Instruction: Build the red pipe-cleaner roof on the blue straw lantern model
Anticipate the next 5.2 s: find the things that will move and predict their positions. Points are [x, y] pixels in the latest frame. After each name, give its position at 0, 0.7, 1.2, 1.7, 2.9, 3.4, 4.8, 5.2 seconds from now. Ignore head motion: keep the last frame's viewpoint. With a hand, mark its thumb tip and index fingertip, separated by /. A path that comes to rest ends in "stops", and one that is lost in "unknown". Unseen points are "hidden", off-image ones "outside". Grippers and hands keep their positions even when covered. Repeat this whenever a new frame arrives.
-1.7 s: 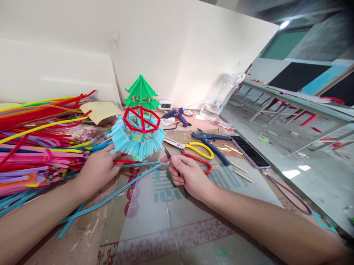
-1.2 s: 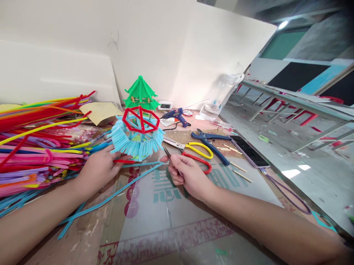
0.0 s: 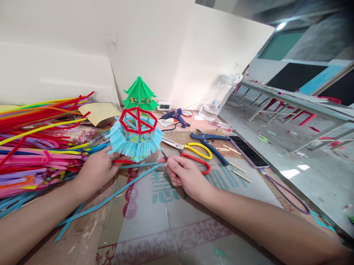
short red pipe cleaner: [123, 162] [124, 163] [123, 163] [123, 163] [118, 153] hidden hidden hidden
small pink thread snips: [165, 157] [165, 157] [167, 155] [167, 155] [171, 147] [173, 144] [177, 153] [174, 157]
left hand: [120, 159]/[122, 160] [121, 160]/[127, 158] [121, 160]/[125, 160] [121, 160]/[123, 161] [124, 156]/[124, 154] [117, 153]/[124, 151] [122, 149]/[128, 143] [121, 149]/[126, 144]
right hand: [166, 158]/[162, 165] [166, 158]/[162, 164] [168, 156]/[163, 163] [167, 157]/[163, 163] [174, 154]/[166, 149] [177, 147]/[172, 144] [178, 155]/[173, 158] [176, 160]/[173, 156]

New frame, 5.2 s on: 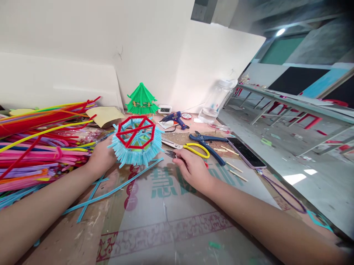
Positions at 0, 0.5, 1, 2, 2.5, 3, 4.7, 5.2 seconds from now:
blue lantern model with red top frame: [137, 142] [136, 144] [136, 144] [139, 137] [127, 140] stops
short red pipe cleaner: hidden hidden hidden hidden [103, 146] [99, 136] [136, 105] [144, 107]
left hand: [124, 148]/[128, 144] [123, 149]/[128, 143] [123, 149]/[128, 143] [124, 147]/[128, 141] [96, 149]/[104, 148] [98, 135]/[96, 140] [107, 100]/[105, 117] [117, 105]/[112, 122]
right hand: [174, 158]/[171, 155] [172, 159]/[169, 157] [171, 160]/[168, 157] [176, 155]/[172, 143] [175, 156]/[172, 142] [165, 144]/[160, 132] [178, 97]/[172, 93] [166, 107]/[160, 105]

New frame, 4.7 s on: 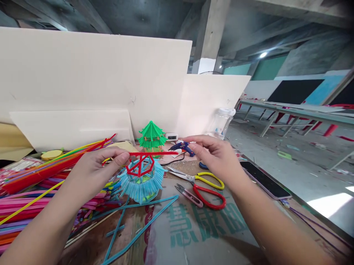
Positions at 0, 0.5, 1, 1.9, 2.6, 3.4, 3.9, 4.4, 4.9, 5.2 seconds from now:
blue lantern model with red top frame: [142, 180] [142, 180] [142, 180] [150, 179] [161, 186] stops
short red pipe cleaner: [152, 154] [160, 157] [157, 148] [167, 150] [158, 160] [161, 163] [161, 168] stops
left hand: [131, 156]/[127, 166] [139, 159]/[132, 170] [137, 156]/[136, 164] [144, 180]/[144, 157] [141, 162]/[146, 159] [145, 167]/[150, 164] [148, 168]/[151, 165] stops
right hand: [188, 146]/[181, 141] [179, 157]/[174, 156] [191, 147]/[187, 137] [175, 154]/[175, 155] [169, 161]/[166, 163] [175, 162]/[170, 163] [179, 169]/[176, 172] [183, 174]/[179, 179] stops

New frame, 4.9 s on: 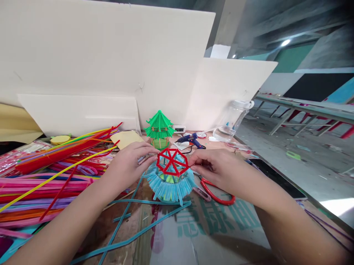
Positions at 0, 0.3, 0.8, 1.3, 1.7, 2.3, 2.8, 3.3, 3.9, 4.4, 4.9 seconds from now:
short red pipe cleaner: [173, 160] [173, 161] [173, 160] [173, 159] [172, 160] [173, 160] [168, 154] [168, 140] [132, 167] [143, 157] [157, 161]
small pink thread snips: [202, 194] [202, 194] [202, 194] [202, 194] [202, 194] [202, 194] [202, 194] [202, 194] [202, 194] [198, 183] [205, 141]
left hand: [157, 158]/[160, 154] [158, 158]/[159, 155] [157, 159]/[158, 156] [158, 160]/[159, 157] [158, 159]/[159, 157] [157, 158]/[159, 156] [152, 154]/[156, 153] [140, 138]/[141, 139] [143, 148]/[144, 149] [154, 157]/[156, 159] [152, 160]/[161, 160]
right hand: [196, 167]/[193, 172] [197, 168]/[191, 172] [196, 165]/[193, 170] [196, 167]/[192, 171] [195, 166]/[193, 171] [195, 167]/[193, 172] [187, 156]/[183, 159] [195, 141]/[186, 140] [194, 156]/[192, 159] [197, 185]/[197, 188] [203, 155]/[198, 138]

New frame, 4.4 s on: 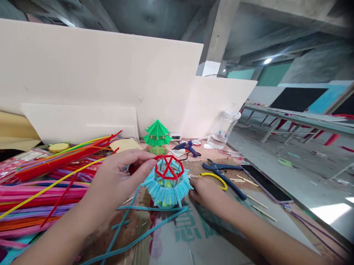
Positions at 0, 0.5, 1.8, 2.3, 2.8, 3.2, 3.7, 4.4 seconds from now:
short red pipe cleaner: [145, 162] [157, 165] hidden hidden hidden hidden hidden hidden
small pink thread snips: [193, 188] [197, 148] [178, 170] stops
left hand: [154, 162]/[155, 164] [153, 164]/[161, 164] [162, 173]/[165, 172] stops
right hand: [192, 189]/[192, 193] [195, 159]/[191, 145] [180, 173]/[173, 161] [180, 174]/[174, 161] [180, 175]/[174, 163] stops

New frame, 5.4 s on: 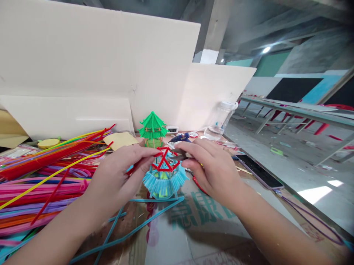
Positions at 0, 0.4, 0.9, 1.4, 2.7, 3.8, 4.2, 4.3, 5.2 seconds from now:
short red pipe cleaner: [142, 163] [131, 137] [129, 149] [133, 155] [125, 150] [181, 143] [182, 186] [190, 181] [219, 152]
small pink thread snips: [180, 152] [191, 170] [196, 174] stops
left hand: [151, 160]/[159, 155] [130, 139]/[136, 141] [132, 135]/[134, 139] [131, 136]/[128, 138] [131, 134]/[128, 135] [161, 163]/[163, 143] [157, 180]/[169, 147] [160, 176]/[169, 149] [123, 142]/[121, 153]
right hand: [182, 160]/[177, 146] [197, 161]/[196, 164] unknown

